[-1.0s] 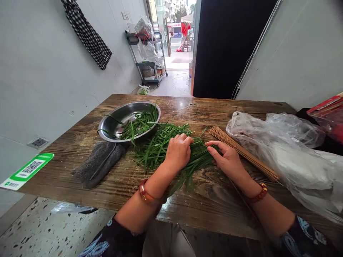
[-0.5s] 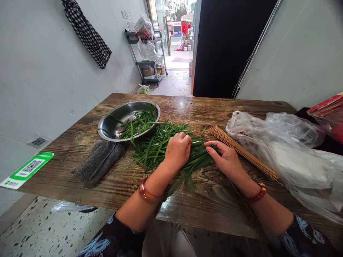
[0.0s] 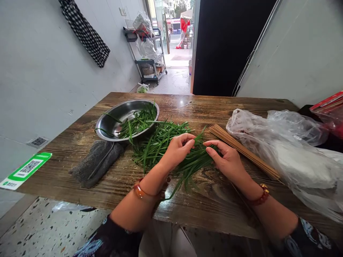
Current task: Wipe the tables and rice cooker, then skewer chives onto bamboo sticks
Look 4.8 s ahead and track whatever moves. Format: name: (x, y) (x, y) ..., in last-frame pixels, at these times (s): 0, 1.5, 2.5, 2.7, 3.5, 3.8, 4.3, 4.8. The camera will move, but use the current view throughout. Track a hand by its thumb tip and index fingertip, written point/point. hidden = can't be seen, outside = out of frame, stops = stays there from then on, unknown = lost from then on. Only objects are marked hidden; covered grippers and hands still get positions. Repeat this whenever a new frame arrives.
bamboo skewer with green chives: (200, 158) (203, 158) (200, 161) (200, 161) (200, 160) (203, 161) (201, 167) (197, 171)
single chive leaf: (189, 141) (196, 144) (198, 147) (198, 147) (200, 146) hidden hidden hidden
left hand: (196, 142)/(197, 142) (197, 144)/(199, 146) (199, 145)/(200, 147) (199, 145)/(199, 147) (198, 147)/(200, 150) (201, 151)/(205, 154) (192, 145)/(195, 146) (192, 151)/(194, 153)
right hand: (207, 148)/(204, 147) (208, 147)/(206, 147) (205, 151)/(201, 147) (205, 151)/(201, 147) (205, 151)/(203, 143) (206, 150)/(206, 147) (205, 157)/(203, 156) (201, 161)/(200, 160)

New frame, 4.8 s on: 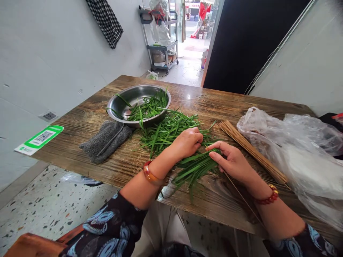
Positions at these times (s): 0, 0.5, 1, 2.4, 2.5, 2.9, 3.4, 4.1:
bamboo skewer with green chives: (203, 162) (204, 159) (204, 159) (202, 159) (202, 157) (205, 154) stops
left hand: (199, 143)/(201, 145) (200, 133)/(200, 135) (200, 130)/(204, 130) (190, 131)/(191, 134) (192, 128)/(193, 132) (196, 126)/(197, 131) (199, 128)/(200, 133) (192, 132)/(193, 133)
right hand: (209, 153)/(207, 152) (209, 150)/(208, 149) (209, 150)/(208, 149) (209, 150)/(207, 149) (209, 149)/(207, 148) (213, 145)/(210, 144) stops

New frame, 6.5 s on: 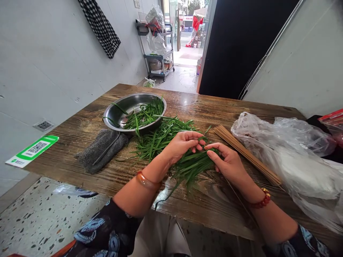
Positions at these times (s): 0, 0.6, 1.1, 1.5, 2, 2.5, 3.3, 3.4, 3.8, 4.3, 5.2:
single chive leaf: hidden hidden hidden hidden hidden hidden hidden (191, 134) (194, 134) (202, 142) (203, 143)
left hand: (201, 144)/(204, 139) (200, 147)/(206, 143) (201, 147)/(207, 145) (199, 148)/(208, 147) (203, 150)/(211, 150) (189, 133)/(194, 134) (188, 135)/(191, 136) (189, 135)/(192, 135) (191, 136)/(195, 135) (200, 145)/(203, 145) (200, 146)/(203, 147)
right hand: (207, 152)/(205, 150) (207, 151)/(204, 149) (207, 151)/(204, 149) (207, 151)/(206, 147) (207, 151)/(206, 145) (206, 151)/(205, 150) (206, 152)/(205, 151) (206, 152)/(205, 150) (207, 151)/(205, 150) (207, 151)/(205, 147) (208, 150)/(208, 142)

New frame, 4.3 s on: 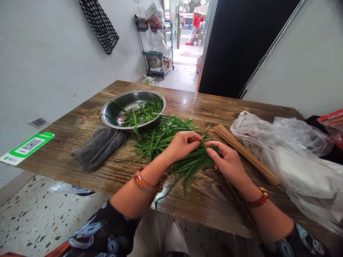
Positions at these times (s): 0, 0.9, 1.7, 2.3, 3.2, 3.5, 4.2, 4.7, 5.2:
single chive leaf: (201, 141) (203, 142) (192, 137) hidden hidden hidden hidden hidden hidden
left hand: (200, 144)/(202, 144) (200, 145)/(202, 146) (191, 133)/(195, 133) (194, 144)/(194, 144) (196, 140)/(197, 141) (201, 142)/(203, 145) (200, 141)/(200, 145) (197, 140)/(203, 142) (194, 141)/(205, 142)

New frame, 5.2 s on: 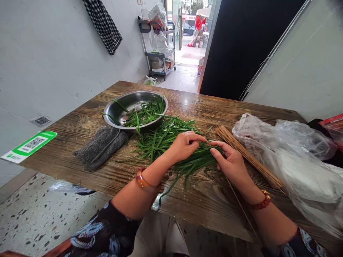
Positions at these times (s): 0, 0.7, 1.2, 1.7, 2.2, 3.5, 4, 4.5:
bamboo skewer with green chives: (204, 156) (204, 157) (205, 157) (201, 148) (202, 150) (202, 159) (202, 161) (198, 158)
left hand: (196, 142)/(207, 143) (197, 144)/(209, 146) (209, 146)/(209, 150) (203, 137)/(199, 144) (207, 139)/(198, 150) (200, 135)/(200, 141) (192, 135)/(196, 136) (188, 138)/(191, 140)
right hand: (211, 149)/(209, 145) (211, 150)/(211, 138) (213, 149)/(209, 145) (207, 152)/(207, 157) (208, 154)/(208, 163) (210, 149)/(207, 152) (211, 150)/(207, 154) (207, 148)/(204, 153)

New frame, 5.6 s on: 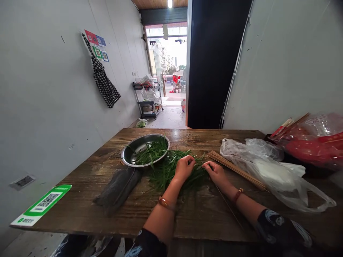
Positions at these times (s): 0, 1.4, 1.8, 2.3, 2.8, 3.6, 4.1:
left hand: (194, 162)/(195, 164) (201, 162)/(201, 159) (200, 162)/(201, 161) (199, 162)/(202, 161) (198, 162)/(202, 160) (203, 165)/(207, 156) (191, 156)/(193, 154)
right hand: (204, 164)/(203, 169) (205, 165)/(201, 165) (204, 166)/(200, 164) (205, 166)/(200, 165) (205, 166)/(201, 160) (206, 163)/(203, 160) (205, 167)/(204, 168)

